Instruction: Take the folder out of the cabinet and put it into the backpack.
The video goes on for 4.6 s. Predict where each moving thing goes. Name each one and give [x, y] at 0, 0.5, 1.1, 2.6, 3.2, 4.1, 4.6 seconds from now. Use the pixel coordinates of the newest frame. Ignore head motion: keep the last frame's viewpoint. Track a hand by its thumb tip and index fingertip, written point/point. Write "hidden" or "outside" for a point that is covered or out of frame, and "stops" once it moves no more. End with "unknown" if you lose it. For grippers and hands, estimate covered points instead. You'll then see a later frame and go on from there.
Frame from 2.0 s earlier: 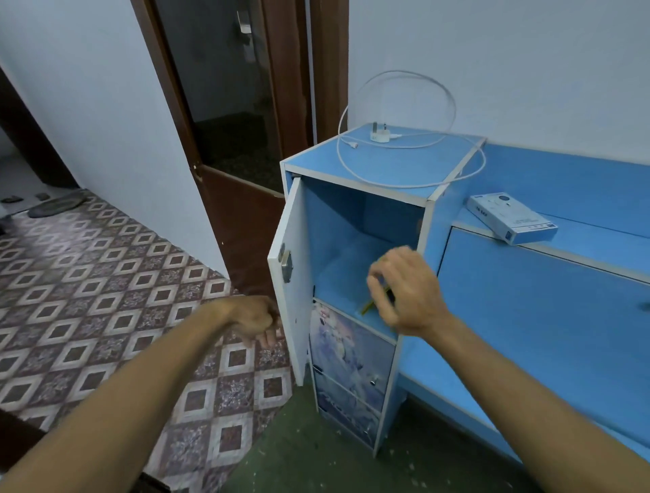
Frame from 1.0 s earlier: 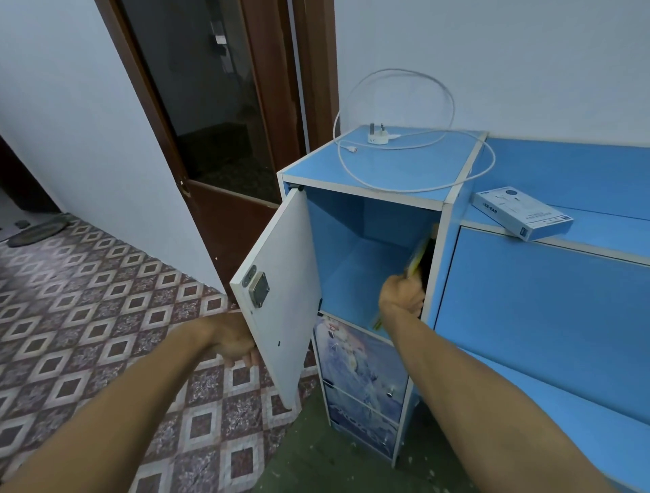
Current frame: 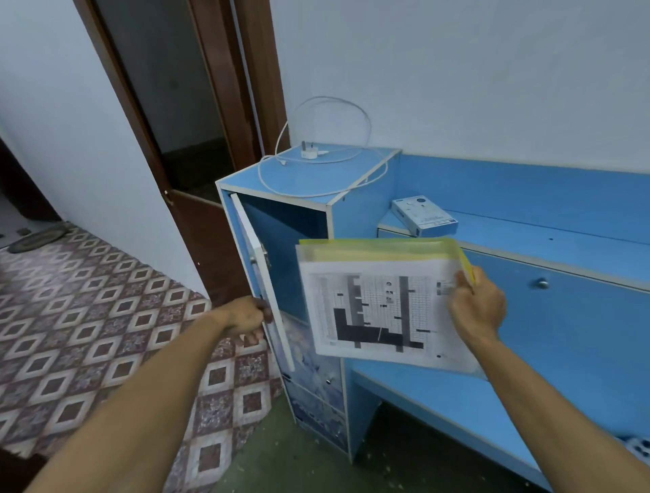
cabinet door with cartoon picture: [262, 280] [284, 256] [292, 247] hidden hidden hidden hidden
yellow plastic folder with papers: [388, 303] [479, 288] [473, 357] hidden hidden hidden hidden
left hand: [256, 317]/[269, 318] [307, 299]/[313, 292] [266, 296]/[288, 305] unknown
right hand: [469, 284]/[460, 280] [528, 289]/[516, 290] [441, 288]/[436, 296] unknown

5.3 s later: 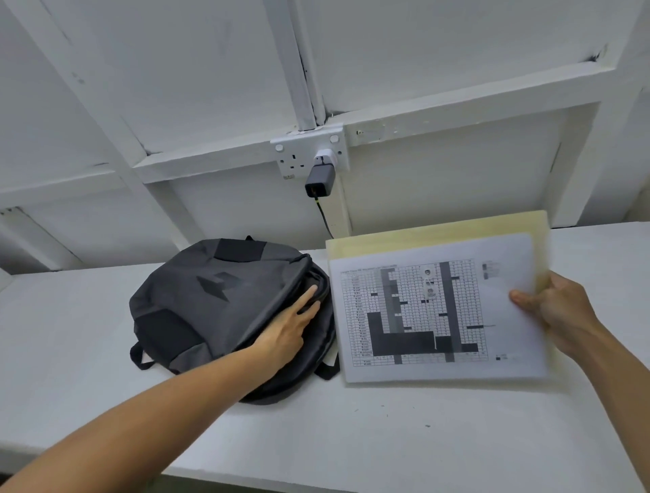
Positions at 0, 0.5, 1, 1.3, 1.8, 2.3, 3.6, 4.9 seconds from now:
yellow plastic folder with papers: [440, 300] [439, 304] [427, 291] [409, 317] [371, 335] [355, 320] [321, 326] hidden
gray and black backpack: [230, 315] [230, 314] [228, 308] [219, 305] [220, 305] [217, 307] [214, 306] [232, 315]
left hand: [284, 345]/[288, 329] [285, 354]/[281, 332] [265, 301]/[264, 296] [260, 297]/[258, 300] [263, 297]/[260, 303] [260, 298]/[259, 302] [260, 297]/[256, 304] [300, 328]/[299, 317]
right hand: [509, 297]/[514, 286] [508, 302]/[515, 290] [491, 284]/[491, 261] [476, 305]/[469, 290] [432, 330]/[429, 321] [408, 305]/[412, 300] [362, 314]/[367, 301] [333, 260]/[324, 275]

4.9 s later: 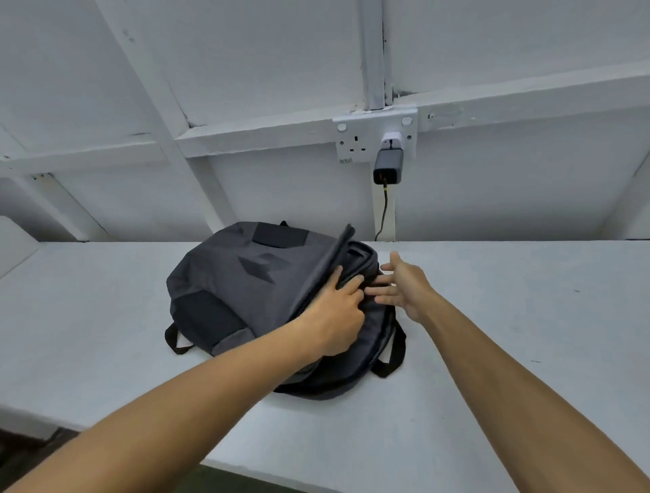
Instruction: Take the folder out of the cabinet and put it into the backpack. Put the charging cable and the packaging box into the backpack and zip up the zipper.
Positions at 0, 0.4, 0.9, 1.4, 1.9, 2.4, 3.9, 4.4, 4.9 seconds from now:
left hand: [354, 326]/[351, 313] [366, 317]/[343, 277] [392, 314]/[374, 276] outside unknown
right hand: [392, 255]/[378, 270] [376, 271]/[382, 256] [402, 275]/[408, 264] outside unknown

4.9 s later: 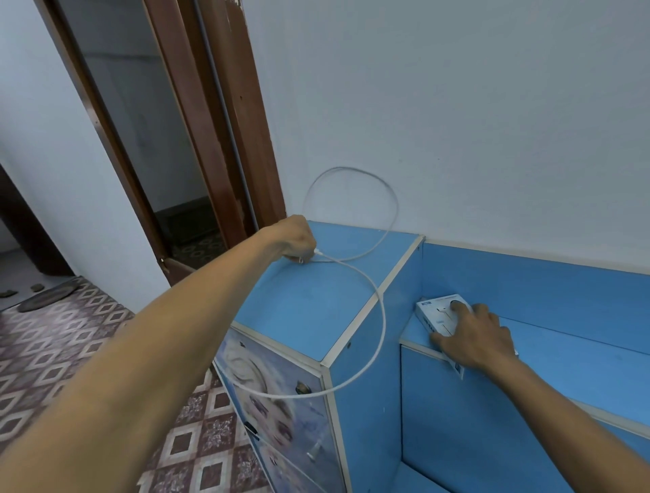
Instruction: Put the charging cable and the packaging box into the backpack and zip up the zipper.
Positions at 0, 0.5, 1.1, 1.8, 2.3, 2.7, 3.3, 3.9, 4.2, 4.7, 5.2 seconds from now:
white charging cable: [337, 266] [343, 271] [320, 275] hidden hidden hidden hidden hidden hidden hidden hidden
white three-pin plug adapter: [308, 251] [310, 255] [279, 230] hidden hidden hidden hidden hidden hidden hidden hidden
light blue packaging box: [448, 322] [449, 323] [443, 287] [155, 475] hidden hidden hidden hidden hidden hidden hidden
left hand: [305, 259]/[310, 250] [306, 265]/[306, 262] [289, 242]/[278, 229] unknown
right hand: [429, 329]/[453, 304] [431, 331]/[454, 305] [428, 292]/[457, 268] outside/[147, 442] unknown

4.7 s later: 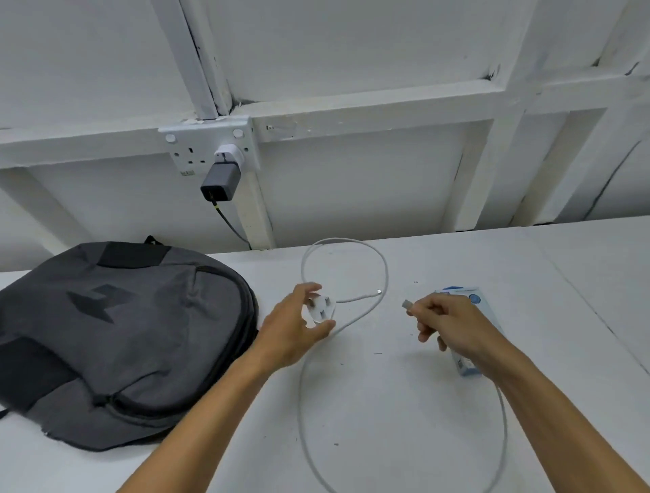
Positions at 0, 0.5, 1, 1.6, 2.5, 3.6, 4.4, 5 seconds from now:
white charging cable: [381, 356] [389, 346] [375, 350] [374, 330] [364, 297] [385, 299] [416, 310] [430, 326]
white three-pin plug adapter: [321, 308] [379, 347] stops
left hand: [332, 321]/[320, 289] [393, 348]/[373, 306] [365, 262]/[370, 258] [357, 327]/[353, 335] [400, 308]/[404, 307] [408, 395]/[389, 358] [356, 307]/[359, 305] [346, 284]/[348, 293]
right hand: [412, 306]/[411, 319] [416, 309]/[401, 310] [410, 294]/[404, 299] [441, 274]/[419, 281] [425, 289]/[389, 280] [471, 285]/[450, 286] [511, 261]/[488, 260] [568, 269]/[545, 277]

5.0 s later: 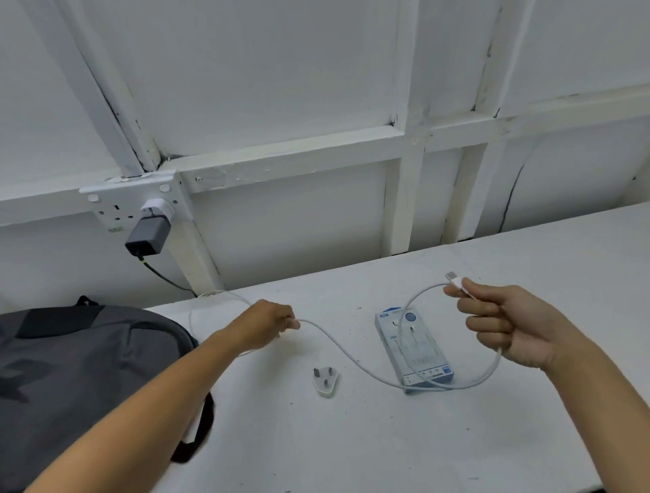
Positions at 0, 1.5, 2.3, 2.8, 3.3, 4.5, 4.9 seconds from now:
white charging cable: [366, 351] [329, 331] [355, 297] [354, 307] [333, 292] [340, 263] [345, 263]
left hand: [290, 320]/[292, 329] [357, 308]/[343, 299] [281, 347]/[256, 376] [273, 282]/[271, 293] [306, 253]/[316, 251] [279, 325]/[290, 347] [327, 328]/[335, 333]
right hand: [463, 282]/[448, 291] [357, 253]/[343, 254] [387, 237]/[376, 238] [367, 264]/[352, 274] [346, 267]/[332, 269] [364, 221]/[360, 247] [378, 222]/[372, 246]

